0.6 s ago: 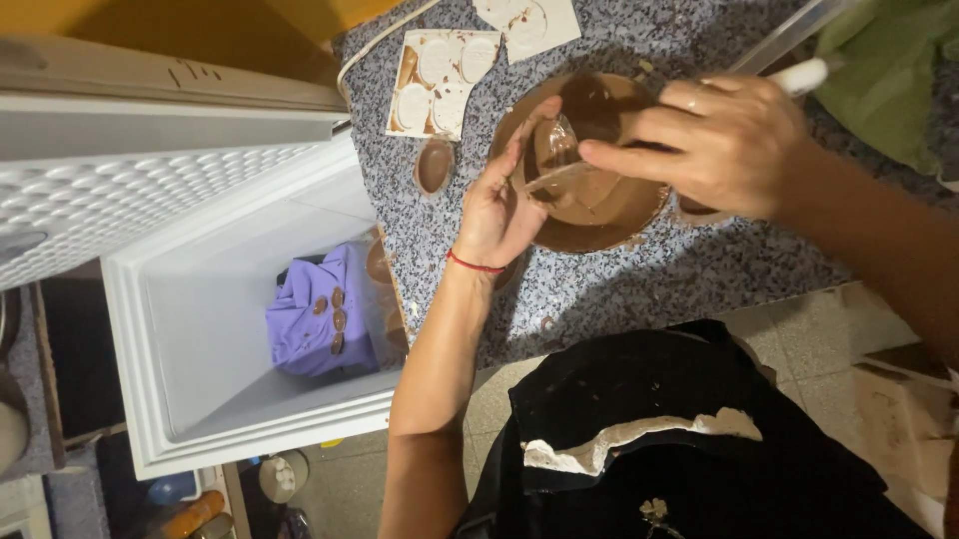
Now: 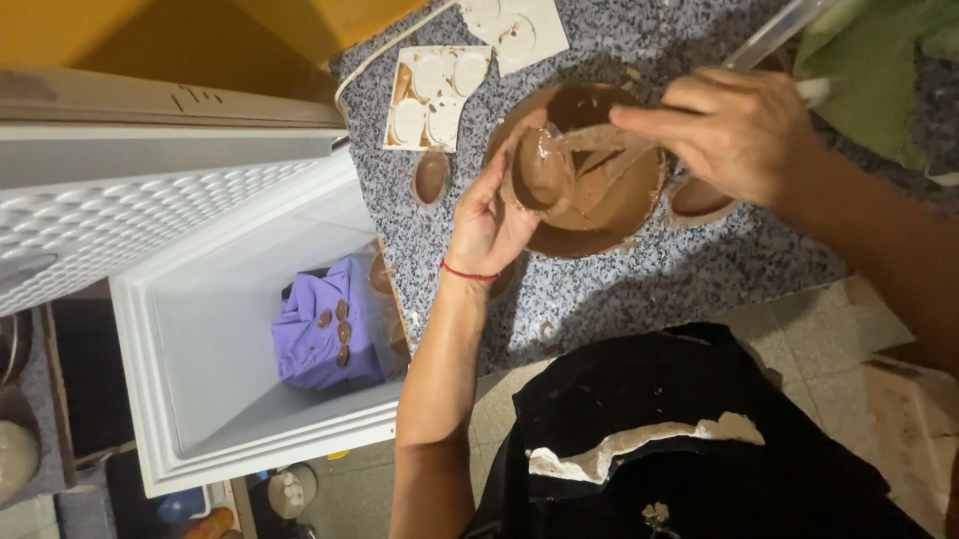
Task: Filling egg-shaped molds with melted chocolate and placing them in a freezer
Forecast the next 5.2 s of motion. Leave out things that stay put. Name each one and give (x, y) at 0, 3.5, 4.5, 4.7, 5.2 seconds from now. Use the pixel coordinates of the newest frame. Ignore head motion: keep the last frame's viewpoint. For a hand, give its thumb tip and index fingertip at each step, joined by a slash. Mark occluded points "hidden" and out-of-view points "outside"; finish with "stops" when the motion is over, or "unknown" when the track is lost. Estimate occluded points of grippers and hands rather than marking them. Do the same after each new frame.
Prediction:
clear egg-shaped chocolate mold: (541, 168) (349, 278) hidden hidden hidden
clear egg-shaped chocolate mold: hidden (618, 287) (435, 299) (440, 284) (458, 264)
long clear-handled spatula: (742, 60) hidden (604, 126) (596, 127) (618, 127)
white-handled knife: (689, 120) hidden (827, 213) stops
left hand: (504, 160)/(540, 117) (348, 290)/(353, 287) (418, 316)/(411, 312) (382, 287)/(423, 277) (399, 262)/(456, 250)
right hand: (655, 118)/(624, 115) (635, 365)/(641, 359) (592, 162)/(591, 151) (576, 153)/(585, 160) (606, 140)/(590, 143)

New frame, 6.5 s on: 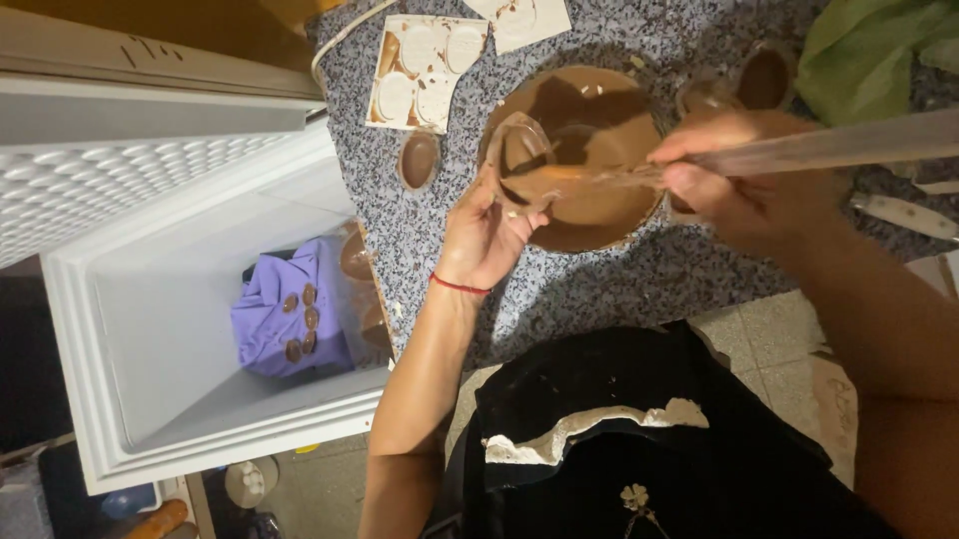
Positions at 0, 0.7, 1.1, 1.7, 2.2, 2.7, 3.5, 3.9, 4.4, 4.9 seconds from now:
clear egg-shaped chocolate mold: (521, 160) (528, 157) (524, 159) (539, 173) (531, 154) (536, 142) (521, 157) (498, 147) (505, 137) (533, 179)
long clear-handled spatula: (734, 159) (740, 279) (767, 246) (752, 174) (751, 221) (741, 276) (749, 176) (704, 108) stops
white-handled knife: (857, 202) (857, 202) (857, 202) (857, 202) (857, 202) (857, 202) hidden hidden (890, 190) (726, 122)
left hand: (499, 169)/(513, 122) (495, 169)/(512, 126) (497, 177)/(506, 131) (520, 198)/(540, 148) (496, 168)/(518, 125) (502, 167)/(509, 109) (517, 194)/(529, 133) (492, 173)/(503, 114) (489, 121)/(536, 105) (532, 137)/(568, 168)
right hand: (676, 164)/(660, 186) (633, 244)/(620, 225) (648, 213)/(639, 209) (697, 200)/(685, 177) (681, 195)/(676, 179) (632, 228)/(621, 206) (656, 205)/(635, 193) (712, 133)/(720, 148) (857, 208)/(820, 186) (665, 99)/(623, 116)

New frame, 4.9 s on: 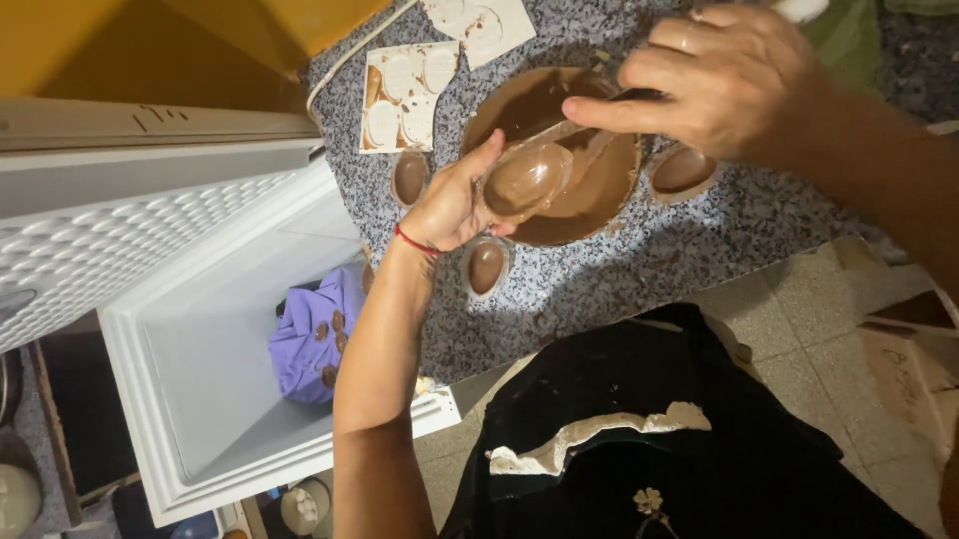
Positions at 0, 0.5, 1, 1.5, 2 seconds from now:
clear egg-shaped chocolate mold: (526, 180) (509, 149) (506, 133) (481, 125) (414, 234)
white-handled knife: (659, 90) (670, 121) (620, 167) (706, 155) (845, 144)
left hand: (500, 135)/(544, 160) (474, 127)/(525, 115) (462, 123)/(504, 88) (432, 122)/(496, 100) (382, 247)/(399, 214)
right hand: (613, 80)/(575, 102) (626, 137)/(600, 126) (607, 170)/(583, 156) (652, 164)/(646, 168) (820, 143)/(855, 154)

